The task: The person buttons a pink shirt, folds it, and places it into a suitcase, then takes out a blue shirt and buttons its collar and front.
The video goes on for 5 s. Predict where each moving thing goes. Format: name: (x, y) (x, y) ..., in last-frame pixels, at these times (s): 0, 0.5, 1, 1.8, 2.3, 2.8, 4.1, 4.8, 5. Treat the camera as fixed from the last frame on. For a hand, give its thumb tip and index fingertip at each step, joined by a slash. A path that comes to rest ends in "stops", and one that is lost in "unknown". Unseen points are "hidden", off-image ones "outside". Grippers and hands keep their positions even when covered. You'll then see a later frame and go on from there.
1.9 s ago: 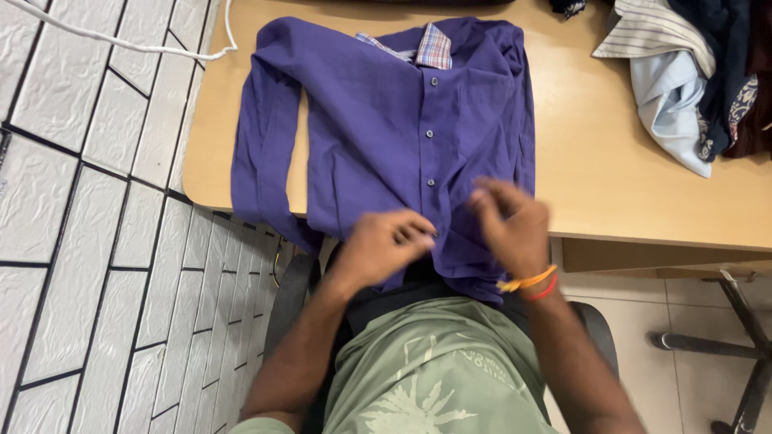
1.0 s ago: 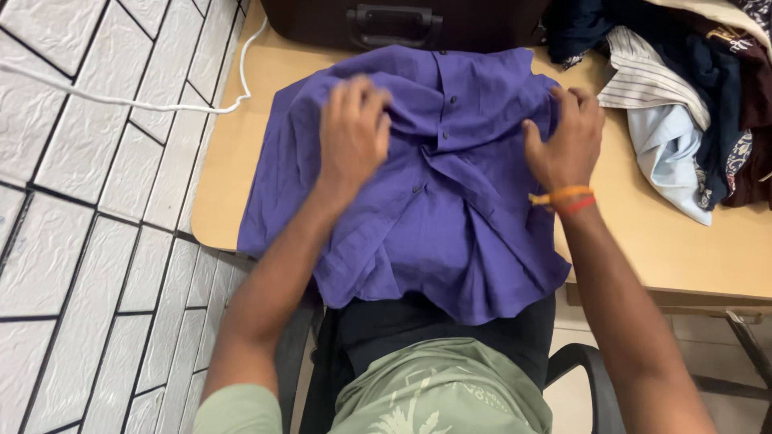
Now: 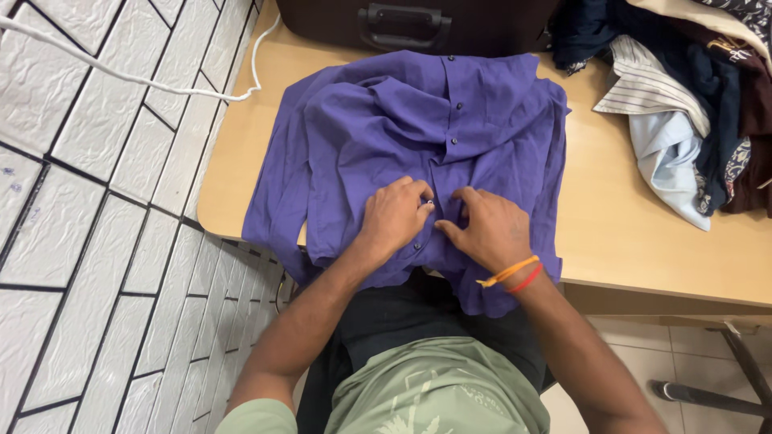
left hand: (432, 206)/(428, 195) (432, 201)/(430, 195) (447, 203)/(447, 194) (441, 212)/(438, 203) (437, 212)/(435, 203) (437, 213)/(436, 205) (444, 208)/(443, 200) (445, 210)/(441, 202) (452, 209)/(439, 203)
right hand: (442, 223)/(457, 199) (449, 208)/(455, 195) (469, 199)/(462, 201) (457, 213)/(450, 209) (458, 212)/(458, 206) (454, 215)/(455, 210) (454, 220)/(454, 212) stops

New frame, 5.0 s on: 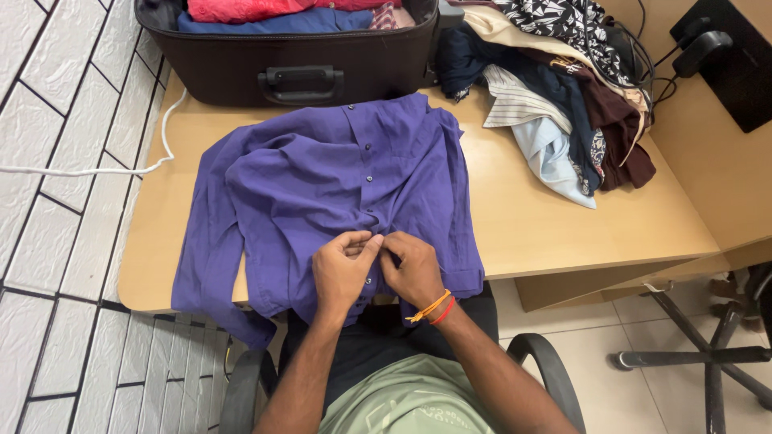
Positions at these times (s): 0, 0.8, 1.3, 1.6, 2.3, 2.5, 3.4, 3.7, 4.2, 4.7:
left hand: (378, 237)/(367, 234) (365, 236)/(362, 229) (369, 242)/(363, 236) (368, 241)/(357, 239) (371, 241)/(356, 237) (374, 240)/(358, 235) (380, 239)/(366, 230) (379, 238)/(366, 230) (376, 238)/(362, 235) (377, 264)/(369, 250)
right hand: (383, 250)/(379, 243) (378, 250)/(375, 240) (378, 243)/(377, 241) (378, 243)/(378, 242) (387, 243)/(385, 240) (389, 241)/(387, 240) (392, 237)/(390, 239) (392, 236)/(391, 239) (391, 236)/(390, 238) (407, 256)/(405, 241)

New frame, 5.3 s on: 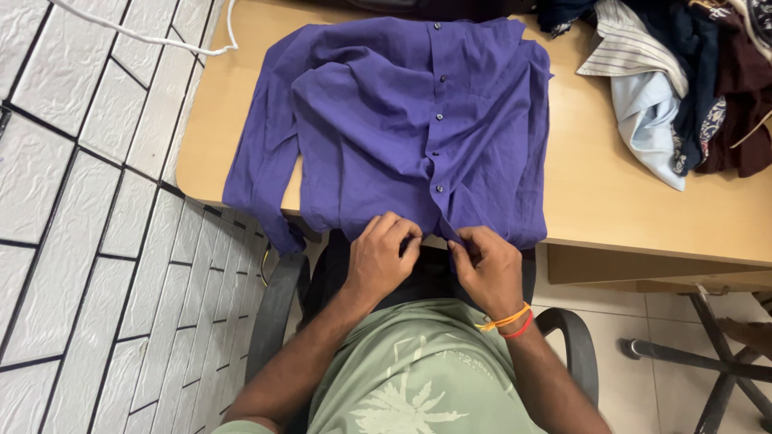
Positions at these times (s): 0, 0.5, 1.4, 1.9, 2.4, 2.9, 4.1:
purple button-up shirt: (407, 141) (406, 149) (411, 155) (409, 151) (407, 151) (407, 152) (406, 165)
left hand: (418, 240)/(415, 234) (423, 246)/(416, 244) (414, 251)/(412, 248) (418, 247)/(417, 244) (426, 251)/(424, 245) (434, 259)/(427, 243) (427, 264)/(424, 250)
right hand: (453, 242)/(457, 238) (437, 254)/(435, 249) (429, 265)/(427, 254) (433, 267)/(425, 260) (434, 269)/(424, 259) (438, 278)/(427, 251) (434, 277)/(428, 254)

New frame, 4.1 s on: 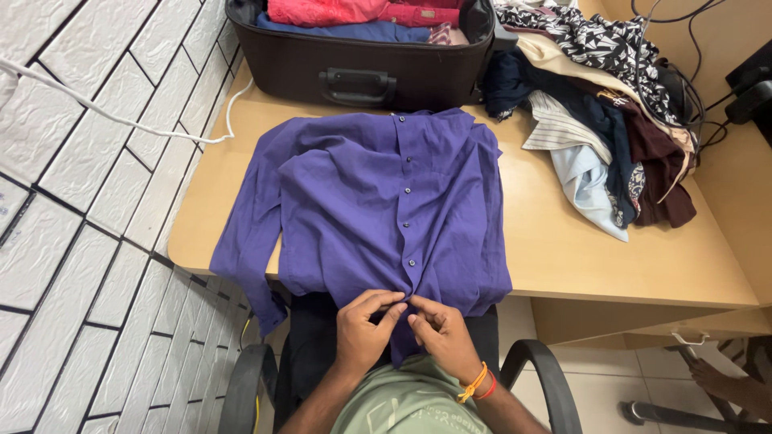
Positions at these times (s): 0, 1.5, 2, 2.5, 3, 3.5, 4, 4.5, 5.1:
left hand: (403, 304)/(399, 292) (401, 302)/(401, 288) (404, 299)/(406, 288) (405, 299)/(407, 292) (404, 295)/(408, 292) (410, 300)/(412, 294) (410, 304)/(411, 295) (408, 301)/(406, 296) (413, 311)/(413, 309)
right hand: (412, 319)/(405, 298) (407, 327)/(405, 291) (412, 325)/(412, 293) (416, 311)/(410, 298) (415, 297)/(413, 297) (418, 298)/(413, 300) (419, 299)/(414, 300) (418, 300)/(414, 301) (421, 309)/(418, 313)

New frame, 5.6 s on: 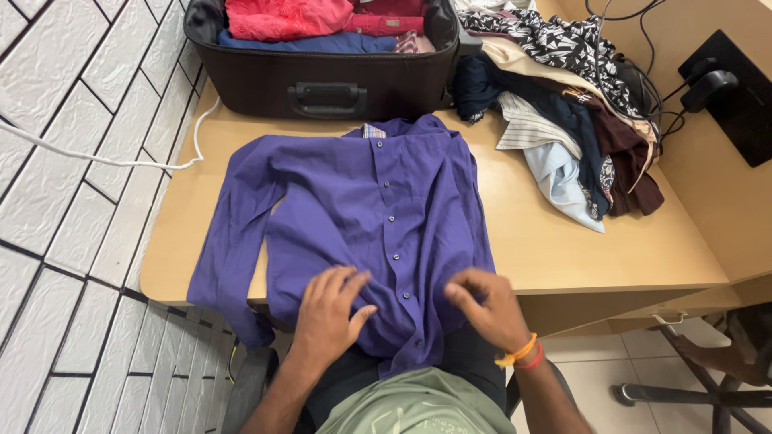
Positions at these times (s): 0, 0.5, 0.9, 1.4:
purple button-up shirt: (365, 239) (360, 248) (362, 264) (356, 264)
left hand: (370, 304)/(363, 272) (347, 266)/(336, 233) (306, 241)/(281, 243) (277, 204)/(266, 202)
right hand: (448, 291)/(449, 293) (451, 265)/(459, 247) (463, 246)/(468, 236) (435, 177)/(439, 155)

